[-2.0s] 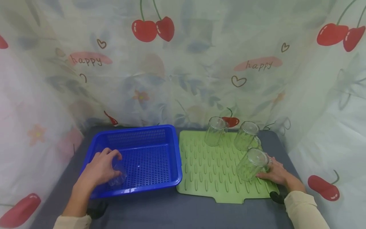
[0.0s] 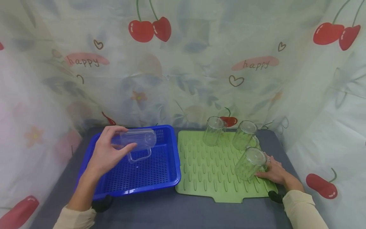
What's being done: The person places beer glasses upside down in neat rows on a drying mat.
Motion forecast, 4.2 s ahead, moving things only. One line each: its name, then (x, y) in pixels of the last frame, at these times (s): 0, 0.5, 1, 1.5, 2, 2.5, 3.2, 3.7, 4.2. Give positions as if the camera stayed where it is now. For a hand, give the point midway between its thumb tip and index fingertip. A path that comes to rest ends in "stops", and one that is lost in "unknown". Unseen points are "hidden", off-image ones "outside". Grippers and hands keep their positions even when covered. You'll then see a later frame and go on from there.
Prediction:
clear glass beer mug: (138, 139) (145, 137) (154, 135) (167, 136) (184, 138) (199, 137) (217, 140) (221, 140) (224, 141)
left hand: (133, 137) (139, 133) (146, 130) (158, 132) (176, 133) (190, 133) (208, 135) (212, 135) (215, 136)

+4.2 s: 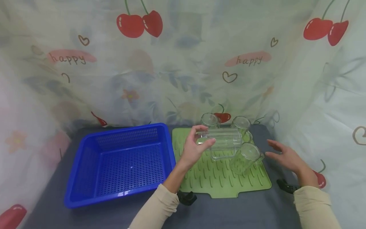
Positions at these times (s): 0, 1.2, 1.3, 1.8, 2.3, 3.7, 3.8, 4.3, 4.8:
clear glass beer mug: (219, 138) (224, 136) (225, 136) (225, 142) (222, 142) (215, 146) (215, 147) (213, 151) (211, 154)
left hand: (210, 133) (215, 133) (216, 135) (223, 142) (220, 141) (213, 144) (213, 145) (210, 147) (209, 150)
right hand: (262, 145) (238, 129) (237, 128) (232, 130) (226, 133) (266, 142) (263, 146) (255, 157) (254, 162)

